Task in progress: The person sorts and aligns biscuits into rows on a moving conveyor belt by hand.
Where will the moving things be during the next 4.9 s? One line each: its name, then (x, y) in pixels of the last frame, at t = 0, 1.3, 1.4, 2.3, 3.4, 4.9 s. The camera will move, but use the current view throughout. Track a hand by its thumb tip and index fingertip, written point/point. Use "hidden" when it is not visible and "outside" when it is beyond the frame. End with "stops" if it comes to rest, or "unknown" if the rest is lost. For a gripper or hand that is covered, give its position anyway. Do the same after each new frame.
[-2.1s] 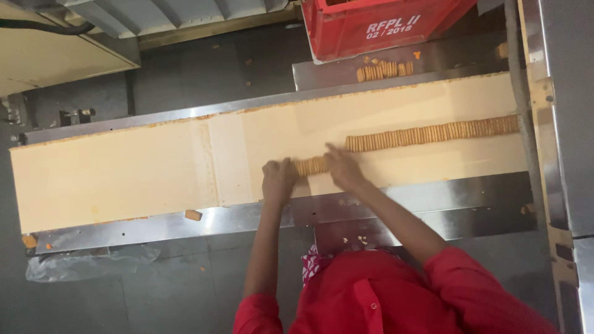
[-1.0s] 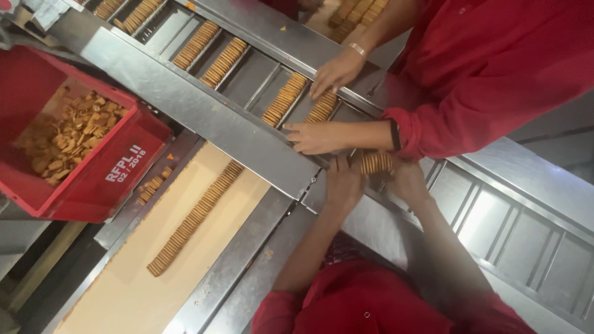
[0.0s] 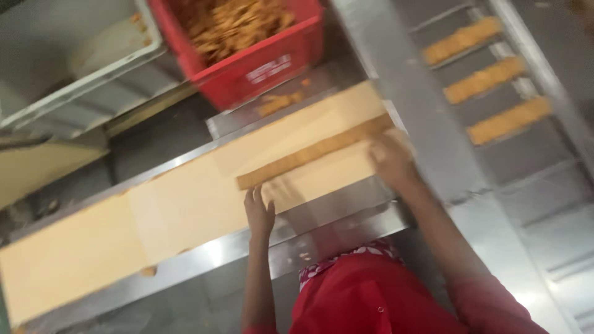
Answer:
stack of golden biscuits: (267, 173) (447, 186) (491, 193) (503, 130) (480, 76) hidden
short uneven stack of biscuits: (280, 102) (280, 102) (280, 102) (280, 102) (280, 111) (317, 197)
left hand: (273, 201)/(260, 185) (422, 193)/(431, 166) (456, 196)/(470, 170) (331, 185)/(315, 167) (269, 123)/(270, 120) (320, 211)/(311, 188)
right hand: (373, 150)/(372, 142) (452, 197)/(455, 170) (486, 201)/(494, 175) (548, 132)/(557, 101) (310, 112)/(311, 97) (339, 202)/(331, 180)

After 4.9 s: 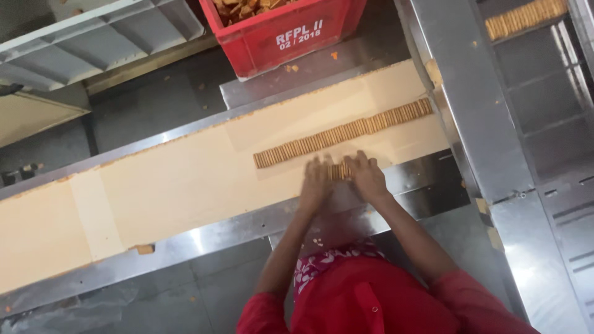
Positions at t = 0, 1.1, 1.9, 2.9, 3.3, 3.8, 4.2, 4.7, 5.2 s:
short uneven stack of biscuits: (340, 172) (333, 172) outside outside outside outside outside outside hidden
stack of golden biscuits: (280, 154) (280, 154) (280, 154) (270, 150) (266, 171) (442, 100) (541, 99) (529, 58) (529, 58)
stack of golden biscuits: hidden hidden (324, 138) (324, 138) (324, 138) (324, 138) (324, 138) (324, 138) (290, 153)
left hand: (330, 188)/(324, 163) (319, 176)/(322, 162) (496, 128)/(505, 92) (248, 165)/(246, 150) (253, 186)/(248, 172) (418, 114)/(428, 87) (515, 111)/(532, 86) (388, 118)/(376, 97) (252, 172)/(247, 158)
right hand: (351, 180)/(346, 157) (339, 180)/(336, 160) (569, 77)/(575, 52) (296, 162)/(289, 134) (282, 166)/(277, 156) (450, 110)/(455, 87) (560, 93)/(566, 58) (440, 80)/(439, 74) (327, 159)/(322, 135)

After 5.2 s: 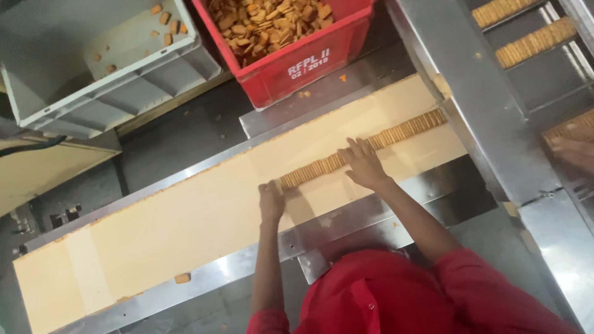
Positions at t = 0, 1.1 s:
stack of golden biscuits: (312, 171) (522, 138)
left hand: (279, 192)/(273, 180) (469, 150)/(480, 121)
right hand: (348, 172)/(340, 150) (503, 149)/(511, 125)

